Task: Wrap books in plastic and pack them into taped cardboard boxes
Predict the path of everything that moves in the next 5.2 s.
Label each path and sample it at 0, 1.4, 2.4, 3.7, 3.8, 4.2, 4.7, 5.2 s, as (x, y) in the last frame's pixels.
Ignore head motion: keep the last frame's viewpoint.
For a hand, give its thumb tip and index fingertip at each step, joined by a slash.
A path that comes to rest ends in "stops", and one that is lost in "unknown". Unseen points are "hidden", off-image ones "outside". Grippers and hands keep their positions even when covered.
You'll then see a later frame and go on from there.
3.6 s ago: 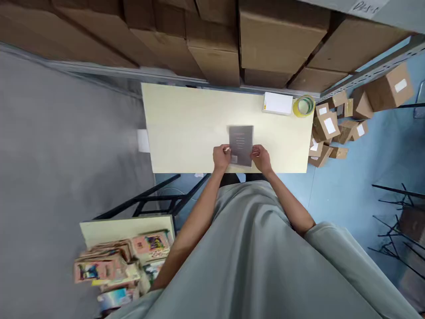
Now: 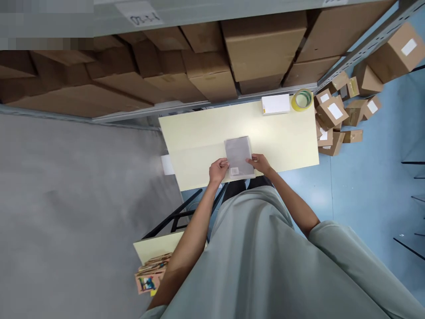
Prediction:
gray book: (239, 156) (273, 146) stops
translucent plastic wrapping sheet: (234, 158) (271, 147) stops
yellow and black utility knife: hidden hidden outside (261, 139) (260, 144) stops
left hand: (229, 164)/(228, 160) (241, 167)/(218, 144) (236, 166)/(216, 143) (240, 167)/(216, 144) (240, 167)/(216, 144) (240, 153)/(223, 141) (249, 136)/(242, 140) (250, 136)/(241, 139)
right hand: (244, 160)/(249, 163) (254, 149)/(257, 136) (254, 115)/(261, 94) (261, 143)/(263, 136) (258, 148)/(261, 142) (256, 148)/(260, 144) stops

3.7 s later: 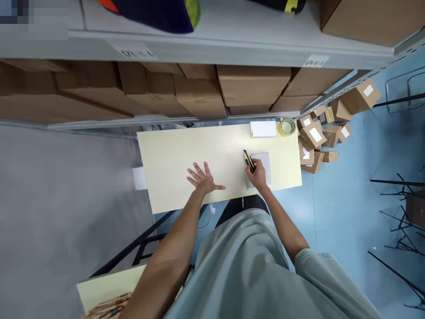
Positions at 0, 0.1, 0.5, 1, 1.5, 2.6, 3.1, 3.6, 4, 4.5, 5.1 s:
yellow and black utility knife: (249, 161) (247, 165) (246, 165) (245, 164) (245, 163) (244, 174) (246, 189) (248, 206) (262, 169) (253, 9) (268, 18)
left hand: (227, 188)/(203, 163) (226, 188)/(203, 163) (227, 174)/(210, 161) (237, 158)/(230, 161) (239, 157)/(229, 159) (238, 157)/(229, 158) (238, 157)/(228, 158) (237, 158)/(230, 161) (239, 167)/(233, 167) (244, 182)/(237, 170) (242, 176)/(235, 167)
right hand: (249, 166)/(251, 159) (246, 170)/(249, 164) (244, 170)/(248, 165) (244, 169)/(247, 166) (243, 168)/(247, 166) (244, 181)/(245, 174) (247, 196)/(248, 189) (250, 211)/(251, 206) (264, 174)/(265, 166) (261, 22)/(257, 17) (268, 148)/(269, 145)

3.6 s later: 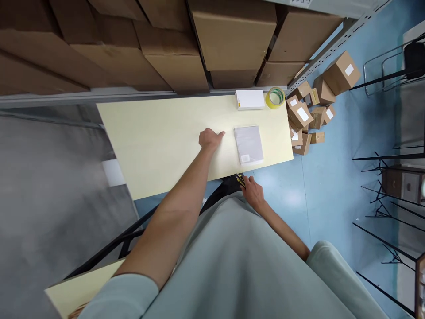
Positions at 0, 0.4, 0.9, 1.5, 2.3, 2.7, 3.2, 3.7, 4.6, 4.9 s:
gray book: (249, 144) (249, 144) (249, 144) (249, 144) (247, 144) (209, 133) (197, 140) (187, 140) (179, 129) (173, 148)
translucent plastic wrapping sheet: (248, 145) (248, 145) (248, 145) (248, 145) (242, 145) (203, 138) (194, 144) (186, 142) (182, 127) (174, 151)
yellow and black utility knife: (240, 182) (252, 135) outside outside stops
left hand: (223, 133)/(216, 137) (227, 141)/(220, 142) (234, 155)/(225, 146) (231, 151)/(222, 144) unknown
right hand: (242, 186)/(243, 182) (253, 140)/(254, 132) outside (255, 113)/(256, 112) (249, 147)/(252, 147) (218, 139)/(220, 127) (206, 147)/(212, 136) (199, 142)/(202, 131) (181, 143)/(196, 148) (192, 141)/(200, 143)

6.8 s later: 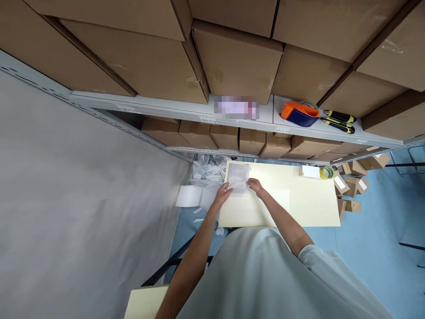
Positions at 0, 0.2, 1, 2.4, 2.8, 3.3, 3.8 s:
left hand: (236, 188)/(231, 184) (236, 193)/(232, 189) (234, 284)/(235, 285) outside outside outside outside
right hand: (245, 180)/(246, 182) (247, 184)/(248, 182) (241, 258)/(235, 251) outside outside outside outside/(292, 283)

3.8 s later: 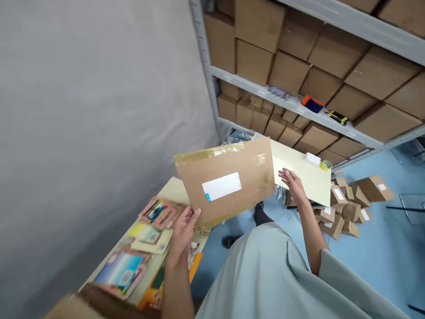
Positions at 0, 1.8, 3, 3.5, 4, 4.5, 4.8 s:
cardboard box with white label and tape strips: (226, 182) (300, 130) (303, 133) (301, 133) (300, 135) stops
left hand: (201, 209)/(201, 204) (275, 135)/(272, 140) (277, 140)/(275, 140) (276, 141)/(275, 141) (284, 151)/(281, 147) (276, 147)/(274, 143) (277, 145)/(275, 144)
right hand: (285, 171)/(281, 169) (308, 152)/(304, 153) (309, 144)/(310, 141) (308, 142)/(306, 143) (304, 139)/(304, 141) (301, 153)/(300, 151) (302, 153)/(300, 151)

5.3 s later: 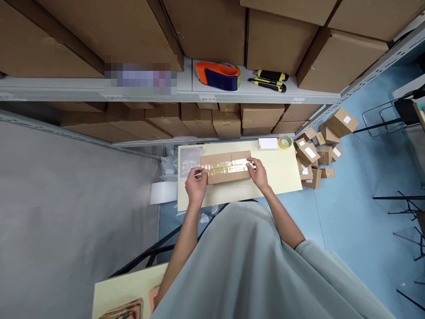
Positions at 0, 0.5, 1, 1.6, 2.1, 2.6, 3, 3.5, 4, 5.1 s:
cardboard box with white label and tape strips: (226, 167) (229, 168) (238, 164) (237, 160) (238, 165) (240, 165) (241, 167) (238, 169) (245, 167) (243, 169)
left hand: (206, 171)/(203, 171) (206, 172)/(202, 170) (218, 166)/(214, 164) (219, 161)/(214, 159) (219, 165)/(220, 161) (221, 168)/(224, 173) (220, 169)/(223, 175) (216, 170)/(218, 176) (230, 170)/(229, 172) (230, 172)/(230, 174)
right hand: (248, 164)/(247, 160) (254, 166)/(252, 157) (258, 162)/(260, 154) (256, 156)/(258, 150) (257, 165)/(260, 158) (260, 163)/(264, 157) (260, 164)/(263, 160) (254, 167)/(256, 163) unknown

